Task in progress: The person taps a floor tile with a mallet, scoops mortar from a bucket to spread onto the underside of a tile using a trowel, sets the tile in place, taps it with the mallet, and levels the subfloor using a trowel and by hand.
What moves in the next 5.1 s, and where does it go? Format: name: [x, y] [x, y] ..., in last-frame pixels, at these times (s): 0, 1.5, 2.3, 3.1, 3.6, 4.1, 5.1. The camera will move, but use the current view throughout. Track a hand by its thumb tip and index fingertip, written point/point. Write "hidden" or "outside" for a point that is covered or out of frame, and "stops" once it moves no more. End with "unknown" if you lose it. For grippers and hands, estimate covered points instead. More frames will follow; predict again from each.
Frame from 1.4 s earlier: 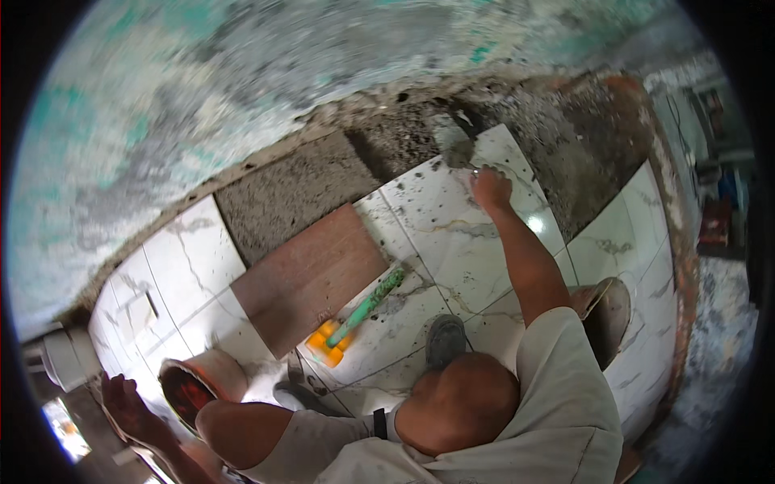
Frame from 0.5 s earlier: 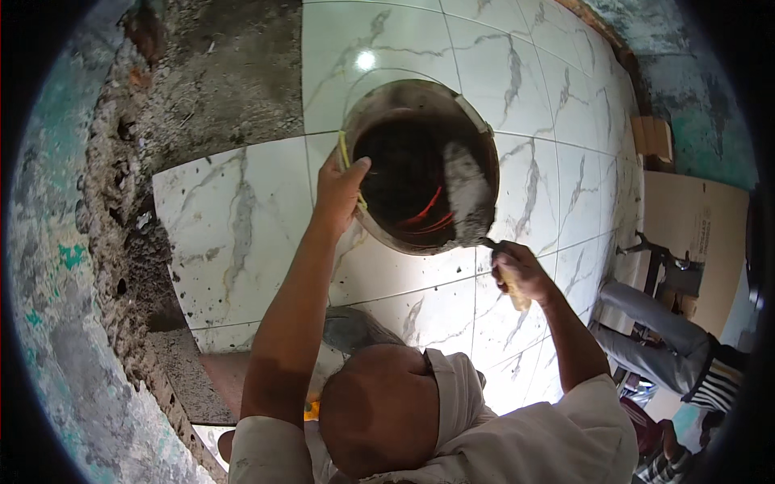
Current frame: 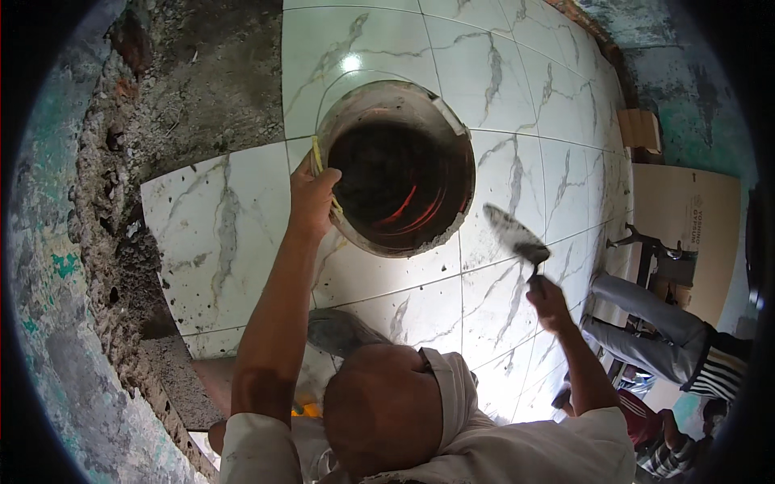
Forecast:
steel trowel with wooden handle: [528, 248] [395, 139] [371, 173] [458, 152] [360, 240] [367, 180] [363, 152]
mortar bucket with yellow handle grip: [395, 169] [397, 185] [396, 190] [422, 199] [398, 197] [389, 187] [387, 188]
left hand: [338, 167]/[336, 141] [344, 182]/[338, 151] [335, 210]/[338, 179] [394, 203]/[404, 156] [328, 199]/[330, 163] [314, 198]/[314, 156] [312, 201]/[317, 172]
right hand: [528, 290]/[532, 289] [427, 166]/[426, 158] [394, 213]/[399, 201] [490, 168]/[487, 163] [403, 261]/[401, 249] [392, 208]/[394, 201] [389, 164]/[394, 162]

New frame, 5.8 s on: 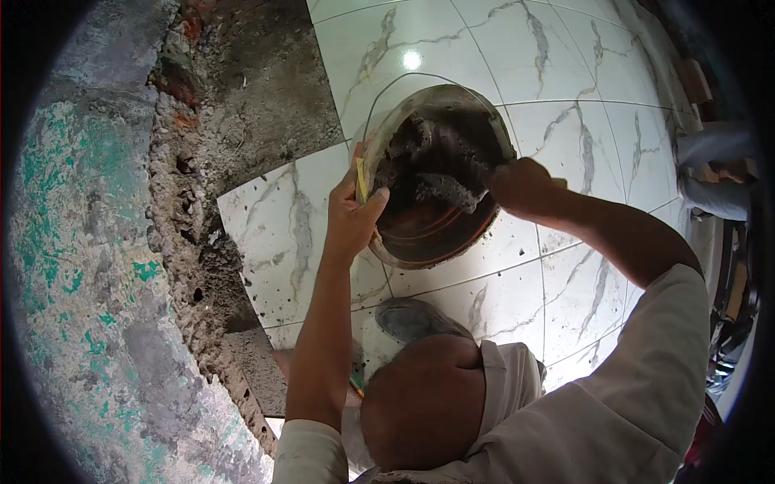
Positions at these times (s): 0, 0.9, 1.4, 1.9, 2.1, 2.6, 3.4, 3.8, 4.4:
steel trowel with wooden handle: [460, 194] [419, 192] [444, 201] [334, 265] [317, 332] [322, 357] [336, 359] [343, 358] [367, 339]
mortar bucket with yellow handle grip: [434, 175] [417, 175] [366, 168] [343, 207] stops
rectangular tile with brown underside: [282, 363] [282, 363] [282, 363] [282, 363] [282, 363] [282, 363] [326, 415] [325, 430] [326, 432]
orange mallet with green handle: [357, 385] [357, 385] [357, 385] [357, 385] [357, 385] [375, 388] [414, 383] stops
left hand: [385, 189]/[375, 155] [381, 184]/[372, 156] [337, 177]/[339, 169] [331, 366]/[331, 362] [355, 427]/[359, 425] [406, 381]/[391, 380] [353, 420]/[358, 414] [352, 433]/[355, 416] [354, 435]/[356, 416]
right hand: [500, 188]/[499, 185] [441, 227]/[438, 208] [464, 244]/[459, 236] [375, 282]/[368, 267] [337, 333]/[329, 323] [342, 357]/[334, 350] [356, 357]/[343, 349] [362, 354]/[349, 344] [390, 330]/[378, 322]

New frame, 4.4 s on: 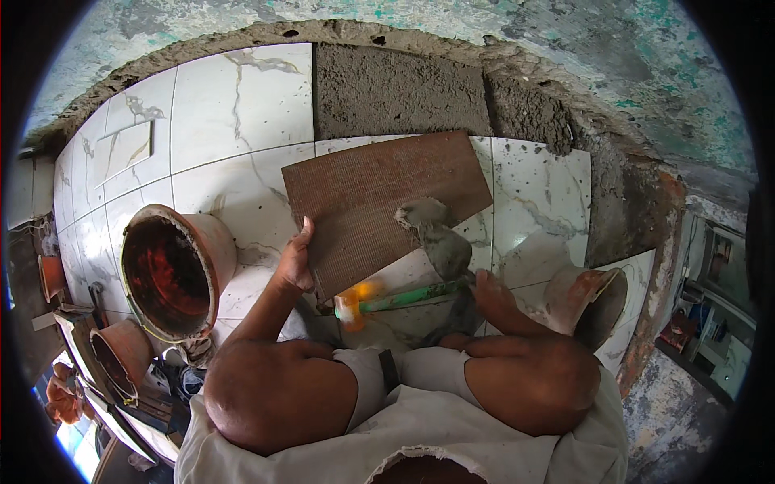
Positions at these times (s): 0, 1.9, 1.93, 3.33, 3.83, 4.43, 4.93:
steel trowel with wooden handle: [448, 254] [407, 244] [399, 248] [407, 315] [466, 223] [472, 223] [388, 270]
right hand: [471, 290]/[482, 281] [435, 274]/[433, 254] [430, 281]/[427, 259] [437, 352]/[446, 337] [486, 257]/[493, 249] [483, 253]/[486, 248] [405, 306]/[413, 290]

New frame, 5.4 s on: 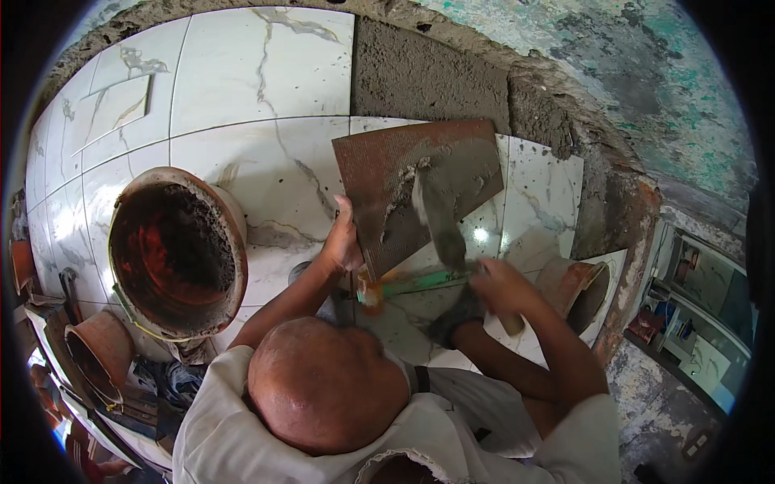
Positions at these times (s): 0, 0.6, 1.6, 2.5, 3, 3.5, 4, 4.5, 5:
steel trowel with wooden handle: [447, 242] [497, 216] [502, 184] [487, 180] [488, 259] [499, 223] [502, 201] [489, 173] [462, 174]
left hand: [337, 193]/[378, 190] [332, 193]/[377, 196] [330, 191]/[371, 188] [330, 188]/[373, 186] [334, 181]/[362, 179] [333, 177]/[359, 180] [337, 185]/[360, 183] [339, 183]/[360, 180] [331, 185]/[361, 182]
right hand: [475, 281]/[473, 274] [509, 241]/[511, 232] [510, 207]/[513, 209] [492, 213]/[493, 208] [497, 286]/[497, 282] [507, 258]/[508, 260] [509, 226]/[513, 232] [501, 195]/[502, 198] [471, 201]/[471, 191]

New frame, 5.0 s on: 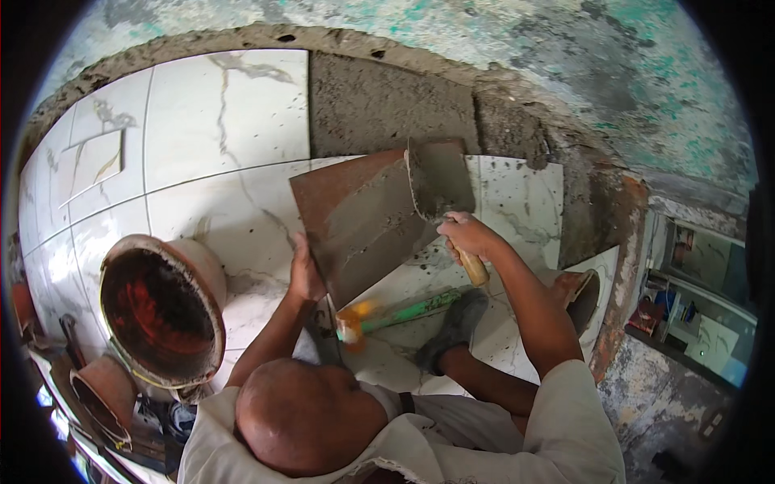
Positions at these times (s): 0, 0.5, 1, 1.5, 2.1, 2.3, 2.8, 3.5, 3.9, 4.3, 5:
steel trowel with wooden handle: [431, 203] [360, 265] [380, 322] [375, 249] [345, 187] [347, 185] [378, 200] [470, 174] [466, 178] [473, 189] [431, 246]
left hand: [297, 233]/[329, 224] [301, 229]/[337, 222] [300, 229]/[337, 223] [285, 227]/[324, 214] [305, 228]/[319, 208] [307, 230]/[318, 207] [310, 244]/[317, 222] [313, 254]/[313, 228] [315, 271]/[319, 243] [316, 266]/[319, 237] [290, 233]/[312, 223]
right hand: [441, 232]/[443, 219] [389, 293]/[397, 284] [418, 344]/[423, 331] [419, 261]/[424, 253] [381, 210]/[390, 204] [382, 209]/[393, 205] [398, 234]/[407, 230] [473, 202]/[482, 198] [465, 202]/[473, 201] [476, 217]/[484, 213] [446, 277]/[449, 270]

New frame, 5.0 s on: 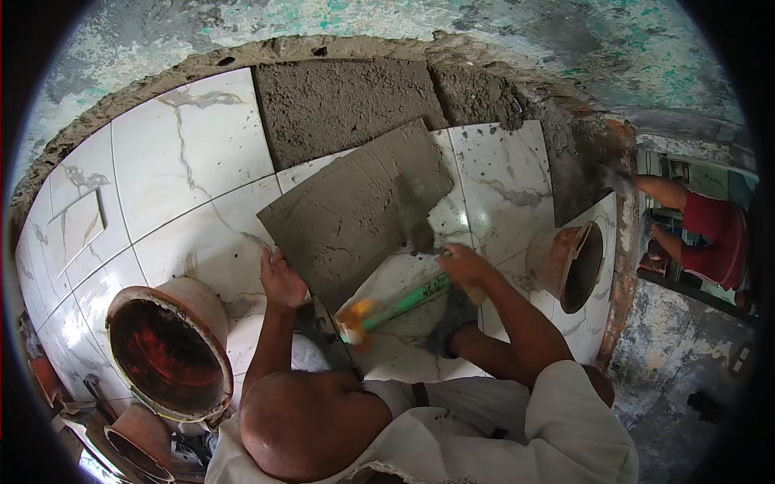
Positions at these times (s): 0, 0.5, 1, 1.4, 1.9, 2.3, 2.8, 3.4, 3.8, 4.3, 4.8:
steel trowel with wooden handle: [418, 230] [395, 251] [386, 345] [396, 273] [252, 327] [389, 230] [580, 300] [587, 299] [592, 298] [600, 297] [600, 297]
rectangular tile with brown underside: [356, 212] [357, 219] [354, 223] [356, 222] [356, 209] [348, 226] [361, 207] [395, 225] [495, 220] [466, 175] [512, 177]
left hand: [273, 249]/[292, 234] [267, 248]/[296, 232] [282, 247]/[302, 230] [282, 246]/[301, 229] [295, 246]/[311, 231] [280, 269]/[301, 250] [275, 254]/[293, 242] [323, 260]/[323, 245] [472, 219]/[466, 194] [578, 174]/[571, 167] [684, 211]/[682, 200]
right hand: [439, 259]/[441, 250] [424, 274]/[430, 262] [429, 354]/[428, 340] [427, 299]/[430, 285] [345, 325]/[338, 315] [445, 259]/[429, 237] [563, 322]/[563, 324] [559, 234]/[566, 225] [542, 200]/[536, 201] [451, 178]/[436, 170] [477, 125]/[463, 108]

